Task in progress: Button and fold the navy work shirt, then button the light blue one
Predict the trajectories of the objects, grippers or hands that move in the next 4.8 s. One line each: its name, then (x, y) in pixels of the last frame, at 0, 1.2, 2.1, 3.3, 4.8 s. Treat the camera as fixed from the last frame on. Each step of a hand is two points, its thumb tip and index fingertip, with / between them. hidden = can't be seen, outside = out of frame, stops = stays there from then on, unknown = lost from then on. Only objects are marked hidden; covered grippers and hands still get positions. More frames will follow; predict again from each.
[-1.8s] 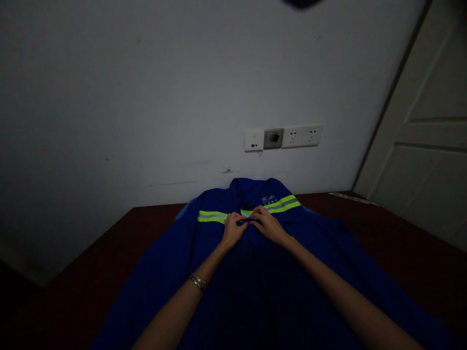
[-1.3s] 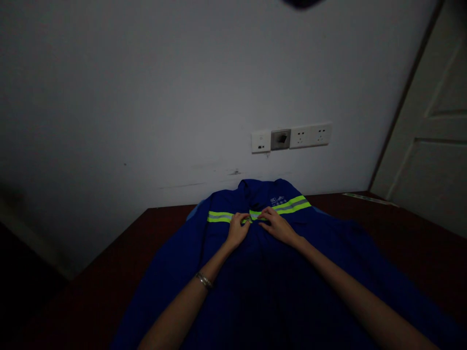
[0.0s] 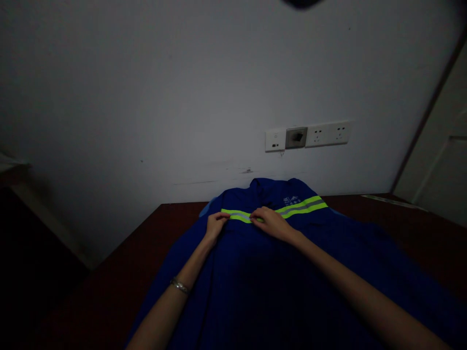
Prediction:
left hand: (226, 220)/(230, 217) (237, 225)/(240, 223) (238, 230)/(240, 231) (237, 226)/(241, 224) (236, 227)/(239, 226)
right hand: (253, 220)/(250, 220) (244, 213)/(241, 214) (244, 218)/(241, 216) (243, 222)/(241, 221) (239, 221)/(240, 222)

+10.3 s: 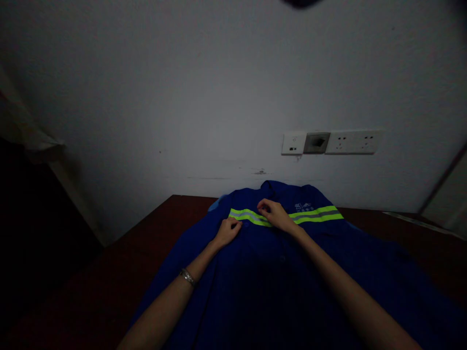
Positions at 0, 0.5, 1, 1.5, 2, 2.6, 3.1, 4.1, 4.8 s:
navy work shirt with reflective stripe: (279, 270) (284, 276) (285, 274) (286, 269) (283, 266) (285, 265) (285, 266) stops
left hand: (242, 222)/(243, 230) (241, 221)/(244, 226) (283, 213)/(282, 217) (328, 235)/(325, 232) (311, 225)/(319, 222) (306, 214)/(308, 213) (303, 212)/(303, 210) (315, 218)/(317, 219) (318, 218)/(320, 218)
right hand: (261, 210)/(258, 209) (323, 210)/(318, 205) (334, 211)/(327, 209) (338, 210)/(331, 209) (335, 209)/(327, 207) (337, 215)/(329, 211) (330, 234)/(324, 233) (326, 225)/(326, 228) (326, 225)/(325, 228)

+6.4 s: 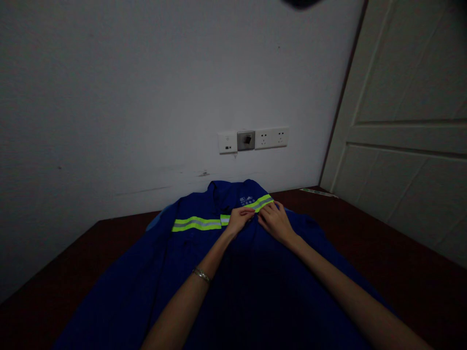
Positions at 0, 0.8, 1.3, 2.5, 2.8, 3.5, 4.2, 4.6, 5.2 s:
left hand: (255, 214)/(256, 212) (255, 218)/(259, 218) (255, 218)/(258, 219) (255, 217)/(258, 219) (256, 219)/(259, 219) (260, 223)/(258, 219) stops

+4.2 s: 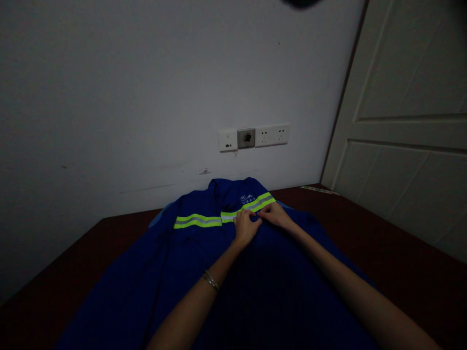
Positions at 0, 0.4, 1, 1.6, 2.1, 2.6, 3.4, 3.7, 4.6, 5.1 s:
navy work shirt with reflective stripe: (234, 266) (234, 267) (234, 267) (234, 269) (237, 270) (235, 275) stops
left hand: (260, 219)/(256, 217) (259, 221)/(256, 217) (258, 219)/(256, 218) (255, 227)/(256, 221) (246, 215)/(247, 212) (213, 239)/(218, 236) (227, 265)/(229, 259) (226, 261)/(229, 258) (228, 248)/(232, 241) (228, 252)/(231, 250)
right hand: (260, 214)/(260, 218) (259, 214)/(260, 218) (260, 217)/(260, 218) (258, 221)/(254, 219) (259, 222)/(257, 218) (258, 223)/(255, 215) (241, 254)/(242, 254) (239, 249)/(237, 251) (234, 240)/(234, 238) (235, 241)/(238, 241)

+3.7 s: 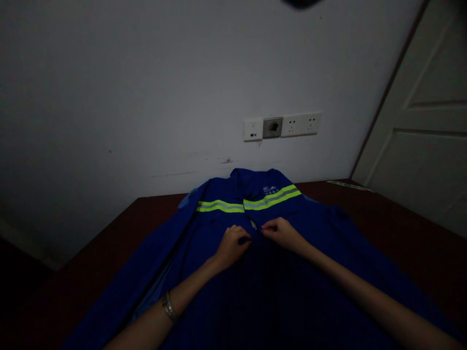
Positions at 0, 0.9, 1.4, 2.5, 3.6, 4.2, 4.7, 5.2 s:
left hand: (250, 242)/(253, 240) (253, 231)/(256, 225) (253, 234)/(256, 233) (253, 238)/(254, 238) (254, 236)/(257, 236) (252, 235)/(256, 237) (254, 234)/(254, 236) (252, 235)/(253, 239)
right hand: (263, 233)/(260, 235) (259, 224)/(258, 223) (260, 225)/(262, 225) (259, 232)/(260, 229) (259, 235)/(259, 229) (259, 234)/(255, 230) (259, 234)/(255, 228) (260, 234)/(261, 226)

